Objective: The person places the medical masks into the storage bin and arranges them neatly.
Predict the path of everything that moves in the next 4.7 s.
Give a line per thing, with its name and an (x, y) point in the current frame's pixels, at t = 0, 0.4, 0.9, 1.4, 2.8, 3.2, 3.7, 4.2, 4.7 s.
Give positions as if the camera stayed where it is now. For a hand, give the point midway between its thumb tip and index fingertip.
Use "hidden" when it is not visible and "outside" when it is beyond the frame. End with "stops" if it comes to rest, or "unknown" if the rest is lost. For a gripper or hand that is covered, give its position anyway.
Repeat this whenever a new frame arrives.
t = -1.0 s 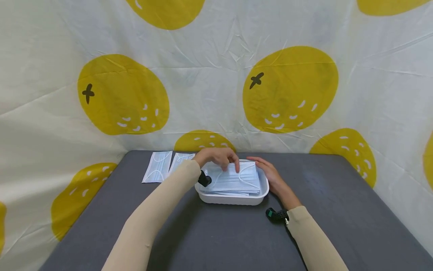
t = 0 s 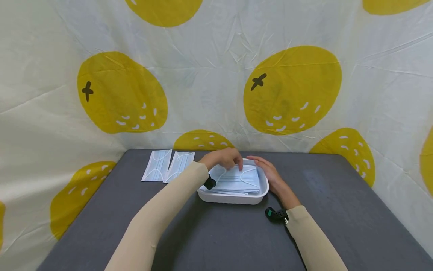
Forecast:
left hand: (239, 168) (241, 166) (239, 167) (241, 165) (191, 156) (165, 160) (144, 165) (148, 171) (147, 173)

